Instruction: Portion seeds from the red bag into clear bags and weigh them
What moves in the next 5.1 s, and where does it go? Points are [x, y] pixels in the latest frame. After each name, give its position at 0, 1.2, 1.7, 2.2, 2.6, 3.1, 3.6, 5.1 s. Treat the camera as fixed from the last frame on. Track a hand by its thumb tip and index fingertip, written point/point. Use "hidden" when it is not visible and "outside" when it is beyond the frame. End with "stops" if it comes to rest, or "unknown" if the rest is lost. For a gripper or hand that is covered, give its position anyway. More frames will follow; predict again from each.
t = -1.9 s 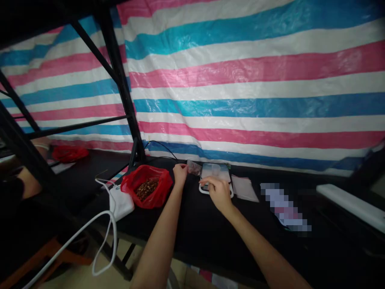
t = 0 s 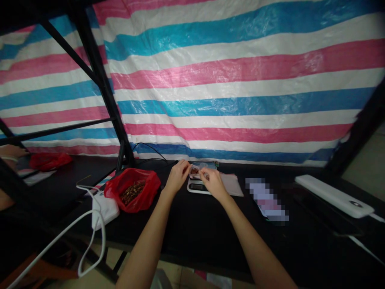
small clear zip bag: [196, 169] [140, 170] [125, 183] [124, 185] [128, 186] [126, 187] [130, 186] [124, 178]
left hand: [192, 166]/[192, 171] [124, 173]/[127, 165] [125, 183]/[128, 174] [122, 176]/[122, 175] [121, 183]/[123, 179] [126, 189]/[125, 189] [129, 188]/[128, 187] [119, 183]/[119, 183]
right hand: [200, 173]/[199, 178] [144, 176]/[150, 169] [130, 179]/[124, 168] [129, 179]/[126, 163] [133, 172]/[132, 172] [125, 176]/[126, 174] [115, 178]/[119, 176] [127, 179]/[127, 168]

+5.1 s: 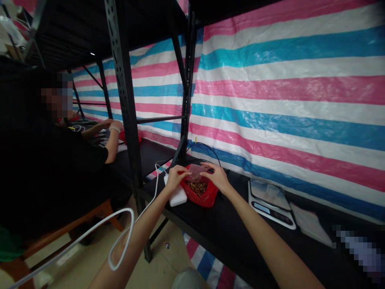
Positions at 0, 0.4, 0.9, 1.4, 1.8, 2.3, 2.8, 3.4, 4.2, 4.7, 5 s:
small clear zip bag: [196, 171] [196, 170] [197, 169] [207, 167] [242, 172] [295, 191] [286, 190] [287, 190] [293, 195] [289, 194] [292, 200]
left hand: [191, 173]/[190, 173] [190, 172]/[187, 172] [192, 169]/[189, 170] [203, 168]/[201, 169] [248, 172]/[244, 168] [284, 186]/[277, 183] [290, 204]/[281, 204] [281, 198]/[277, 202] [285, 204]/[282, 206] [290, 207]/[285, 210] [291, 215]/[285, 216]
right hand: [201, 173]/[200, 164] [202, 174]/[201, 173] [205, 170]/[202, 170] [212, 175]/[209, 175] [235, 185]/[230, 182] [305, 203]/[294, 209] [298, 203]/[288, 205] [297, 204]/[292, 210] [290, 206]/[287, 210] [291, 207]/[288, 211] [300, 203]/[292, 201]

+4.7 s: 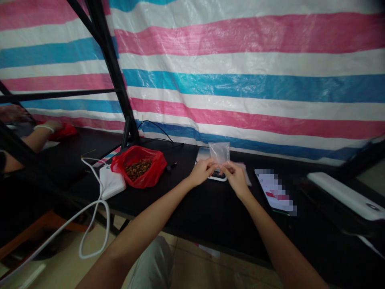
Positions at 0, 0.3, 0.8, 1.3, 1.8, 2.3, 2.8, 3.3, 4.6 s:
small clear zip bag: [220, 154] [222, 159] [222, 175] [219, 173] [218, 181] [217, 174] hidden hidden hidden
left hand: [219, 165]/[217, 168] [220, 172]/[217, 174] [224, 171]/[226, 178] [229, 178]/[231, 172] [229, 179]/[229, 178] [229, 177]/[225, 177] [227, 173]/[223, 176] [227, 176]/[224, 180] [204, 156]/[227, 158]
right hand: [219, 166]/[219, 169] [226, 160]/[223, 159] [227, 159]/[218, 156] [223, 160]/[214, 160] [214, 166]/[210, 166] [215, 166]/[210, 166] [215, 167]/[210, 167] [220, 163]/[211, 165] [210, 173]/[220, 153]

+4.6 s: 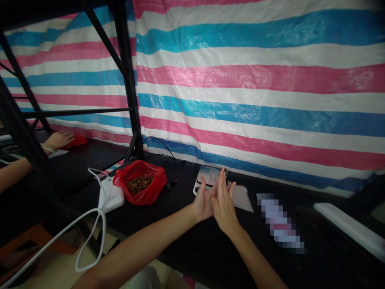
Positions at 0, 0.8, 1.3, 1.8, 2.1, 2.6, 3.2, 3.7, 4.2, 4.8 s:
small clear zip bag: hidden hidden [210, 188] [221, 182] [237, 192] [235, 193] stops
small clear plastic cup: [213, 174] hidden hidden hidden [212, 176] [213, 173] [188, 167] [190, 170] [189, 167] [193, 166]
left hand: [204, 176]/[228, 180] [230, 190]/[230, 182] [207, 173]/[221, 173] [210, 174]/[219, 170] [214, 181]/[214, 169] [216, 176]/[215, 166] [191, 171]/[188, 161] [193, 175]/[189, 164] [190, 169]/[190, 163] [198, 170]/[196, 162]

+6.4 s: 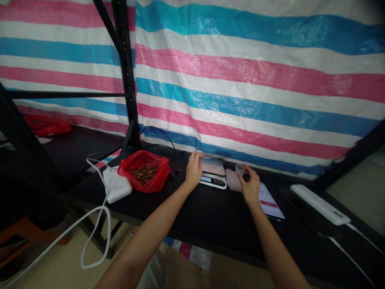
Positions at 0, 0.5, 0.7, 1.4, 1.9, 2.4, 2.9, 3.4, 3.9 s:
small clear zip bag: [233, 180] [233, 180] [233, 180] [237, 182] [230, 174] [209, 163] [212, 167] stops
small clear plastic cup: [241, 170] [247, 172] [250, 173] [246, 171] [254, 171] [248, 172] [235, 172] [147, 162] [153, 172]
left hand: [199, 164]/[205, 159] [236, 190]/[236, 186] [235, 193]/[232, 189] [235, 193]/[236, 187] [226, 174]/[227, 171] [201, 161]/[199, 153] [174, 174]/[177, 164] [139, 199]/[126, 189] [146, 190]/[137, 178]

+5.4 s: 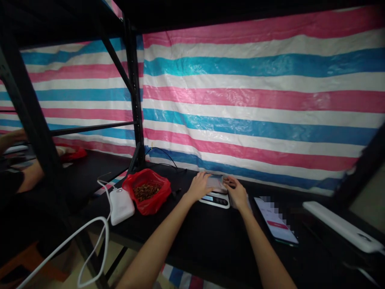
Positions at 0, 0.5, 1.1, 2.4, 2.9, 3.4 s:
small clear zip bag: [214, 182] [218, 182] [204, 177] [206, 176] [202, 177] [207, 182]
small clear plastic cup: [229, 182] [229, 180] [219, 181] hidden hidden hidden
left hand: [214, 188]/[212, 175] [222, 188]/[220, 175] [210, 184]/[205, 167] [208, 181]/[210, 182] [210, 182]/[211, 185] [209, 188]/[208, 191]
right hand: [225, 183]/[226, 176] [228, 182]/[229, 175] [218, 183]/[221, 173] [213, 183]/[210, 176] [212, 183]/[210, 180] [217, 182]/[215, 181]

